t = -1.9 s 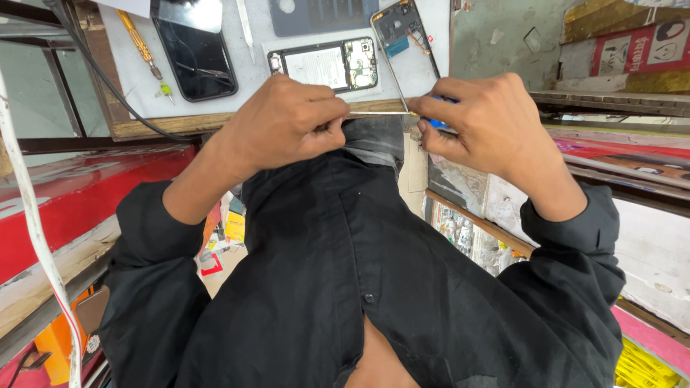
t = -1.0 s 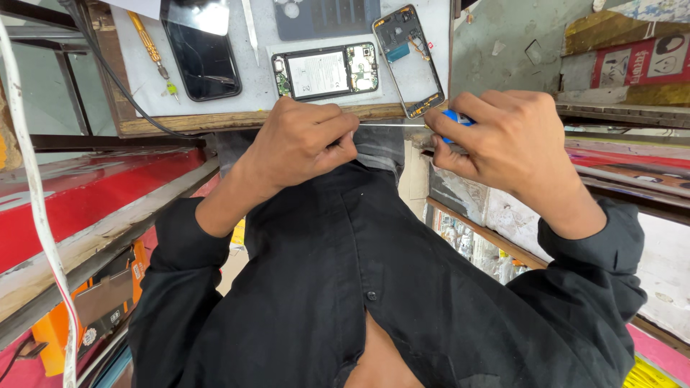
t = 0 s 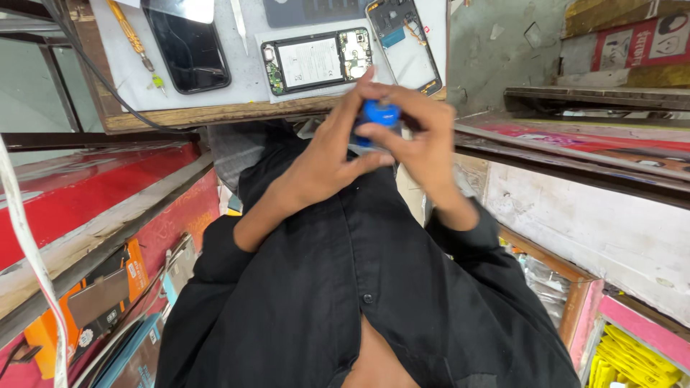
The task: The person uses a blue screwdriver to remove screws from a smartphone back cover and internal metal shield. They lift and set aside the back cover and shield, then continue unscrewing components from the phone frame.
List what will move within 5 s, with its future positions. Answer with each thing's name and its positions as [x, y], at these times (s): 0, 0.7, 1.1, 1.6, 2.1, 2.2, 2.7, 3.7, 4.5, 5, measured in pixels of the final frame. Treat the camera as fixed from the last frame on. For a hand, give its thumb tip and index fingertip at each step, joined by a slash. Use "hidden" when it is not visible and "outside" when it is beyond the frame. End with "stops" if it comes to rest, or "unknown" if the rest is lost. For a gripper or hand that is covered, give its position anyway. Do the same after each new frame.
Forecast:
blue electric screwdriver: [377, 114] [318, 124] [310, 123] [323, 132] [324, 150] [325, 148] [313, 138] [316, 130] [312, 121] [320, 129]
phone frame with camera lenses: [402, 45] [455, 55] [439, 40] [477, 28] [496, 35] [498, 33] [494, 26] [492, 26] [474, 29] [472, 20]
left hand: [375, 149]/[356, 75] [330, 116]/[335, 89] [323, 116]/[322, 91] [333, 140]/[333, 104] [335, 161]/[327, 118] [338, 158]/[327, 114] [323, 149]/[313, 100] [327, 143]/[316, 92] [318, 131]/[313, 84] [331, 144]/[333, 90]
right hand: [371, 120]/[377, 88] [436, 108]/[425, 36] [450, 79]/[415, 14] [422, 72]/outside [406, 68]/outside [405, 68]/outside [419, 67]/outside [425, 69]/outside [422, 76]/[413, 7] [418, 43]/outside

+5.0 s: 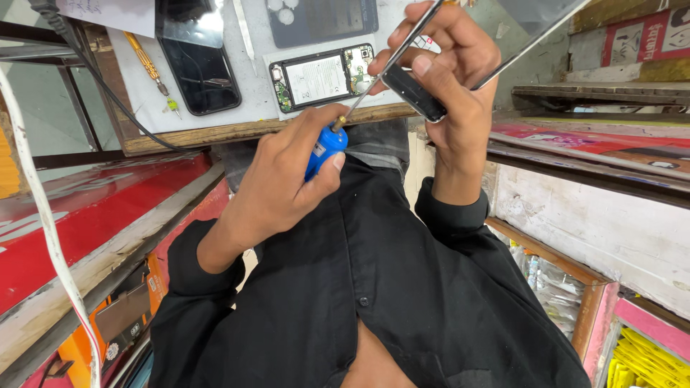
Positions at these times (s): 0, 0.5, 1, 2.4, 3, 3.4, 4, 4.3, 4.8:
blue electric screwdriver: [328, 145] [309, 138] [308, 135] [310, 102] [276, 70] [301, 140] [309, 136] stops
phone frame with camera lenses: [474, 38] [425, 55] [385, 84] [409, 113] [353, 144] [380, 113] [385, 116] stops
left hand: [339, 160]/[340, 107] [326, 149]/[331, 101] [318, 152]/[329, 112] [335, 125]/[328, 84] [314, 92]/[288, 40] [314, 152]/[293, 105] [313, 154]/[306, 99] [311, 157]/[309, 103] [307, 158]/[306, 104]
right hand: [422, 61]/[422, 11] [435, 59]/[472, 22] [410, 93]/[403, 92] [510, 23]/[453, 1] [372, 88]/[324, 91] [405, 59]/[356, 36] [413, 66]/[354, 45] stops

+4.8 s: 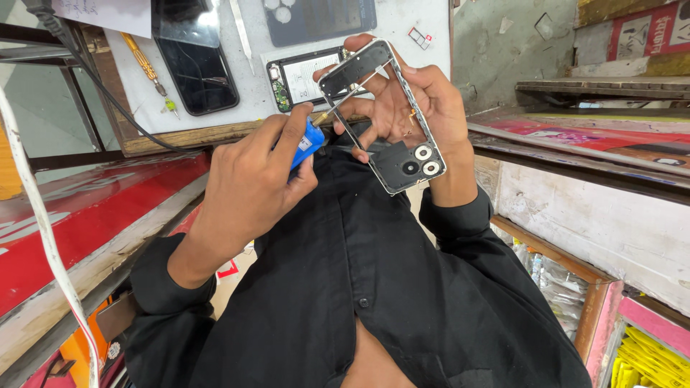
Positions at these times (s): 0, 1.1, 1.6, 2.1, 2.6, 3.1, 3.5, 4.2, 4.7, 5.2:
blue electric screwdriver: [308, 139] [310, 142] [310, 142] [309, 143] [310, 147] [310, 151] [311, 152] [312, 152] [293, 133] [282, 136]
phone frame with camera lenses: [383, 116] [382, 117] [385, 117] [384, 118] [383, 118] [380, 118] [376, 114] [375, 110] [379, 119] [411, 135]
left hand: [305, 157]/[304, 103] [307, 160]/[307, 107] [306, 160]/[309, 108] [306, 163]/[308, 111] [307, 167]/[308, 114] [309, 168]/[311, 117] [309, 168]/[313, 118] [311, 167]/[314, 116] [294, 152]/[299, 99] [278, 159]/[295, 105]
right hand: [410, 66]/[351, 46] [409, 62]/[350, 49] [411, 60]/[351, 55] [409, 63]/[348, 54] [406, 63]/[346, 54] [402, 59]/[344, 50] [399, 57]/[344, 44] [402, 54]/[346, 37] [398, 59]/[337, 54] [410, 48]/[338, 97]

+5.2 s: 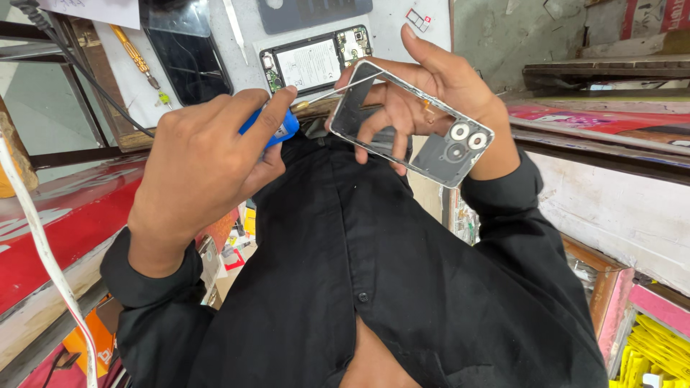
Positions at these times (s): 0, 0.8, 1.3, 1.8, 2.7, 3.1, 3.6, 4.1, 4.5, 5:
blue electric screwdriver: [276, 126] [272, 132] [272, 141] [281, 87] [323, 126] [327, 142] [326, 138] [329, 128] [329, 126] [331, 121]
phone frame with camera lenses: [410, 122] [404, 46] [414, 38] [378, 117] [451, 12] [457, 12] [453, 8] outside outside [444, 7]
left hand: [273, 150]/[288, 94] [272, 152]/[290, 92] [273, 157]/[285, 107] [333, 88]/[296, 70] [338, 119]/[337, 92] [342, 148]/[332, 97] [341, 146]/[326, 93] [346, 137]/[331, 87] [345, 133]/[329, 84] [350, 129]/[322, 76]
right hand: [406, 31]/[334, 85] [390, 70]/[380, 66] [410, 64]/[407, 57] [395, 99]/[375, 106] [435, 39]/outside [469, 9]/[389, 15] [474, 1]/[385, 13] [483, 1]/[378, 14] [478, 5]/[371, 23] [413, 43]/[361, 38]

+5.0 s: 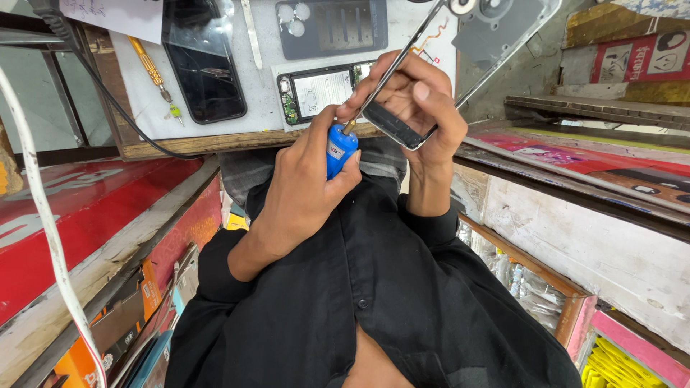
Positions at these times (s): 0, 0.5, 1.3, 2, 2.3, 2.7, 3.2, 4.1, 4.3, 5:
blue electric screwdriver: [340, 148] [335, 156] [336, 159] [334, 158] [335, 156] [321, 136] [382, 109] [397, 134] [411, 138] [432, 81]
phone frame with camera lenses: [458, 59] [454, 58] [466, 59] [463, 66] [451, 69] [432, 75] [434, 107] [440, 144] [446, 154] [517, 88]
left hand: [358, 157]/[334, 105] [353, 163]/[335, 115] [353, 168]/[337, 119] [351, 166]/[334, 119] [351, 164]/[331, 116] [323, 109]/[335, 91] [291, 60]/[294, 61] [292, 129]/[289, 120] [288, 108]/[277, 98] [425, 80]/[433, 63]
right hand: [427, 88]/[377, 75] [425, 87]/[378, 71] [434, 85]/[388, 76] [427, 95]/[382, 78] [421, 98]/[373, 80] [367, 118]/[366, 83] [394, 139]/[396, 97] [437, 170]/[418, 123] [450, 167]/[440, 125] [442, 123]/[446, 76]

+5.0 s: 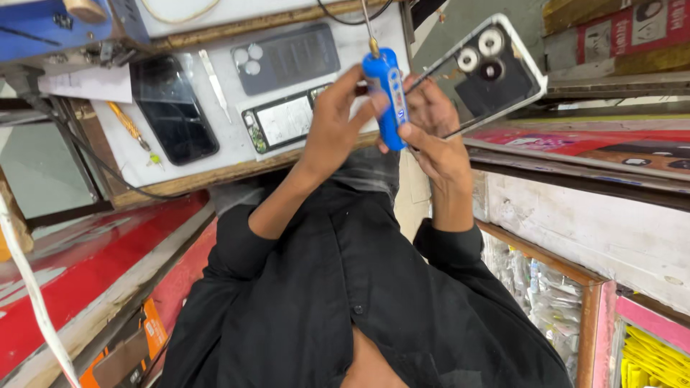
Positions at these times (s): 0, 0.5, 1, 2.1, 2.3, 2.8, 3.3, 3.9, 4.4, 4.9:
blue electric screwdriver: [386, 92] [321, 126] [329, 149] [323, 149] [322, 148] [319, 150] [317, 149] [311, 147] [299, 142] [294, 144]
phone frame with camera lenses: [469, 84] [434, 67] [417, 67] [415, 71] [412, 73] stops
left hand: [374, 92]/[385, 75] [330, 127]/[337, 105] [341, 156]/[332, 130] [335, 155]/[324, 126] [334, 154]/[322, 122] [332, 157]/[318, 128] [331, 156]/[314, 124] [322, 159]/[309, 122] [313, 156]/[297, 112] [305, 157]/[293, 115]
right hand: [404, 129]/[403, 85] [386, 94]/[372, 71] [384, 85]/[368, 70] [385, 91]/[365, 77] [383, 92]/[361, 79] [380, 94]/[359, 82] [374, 95]/[355, 80] [388, 94]/[361, 84] [415, 94]/[361, 81] [429, 83]/[360, 74]

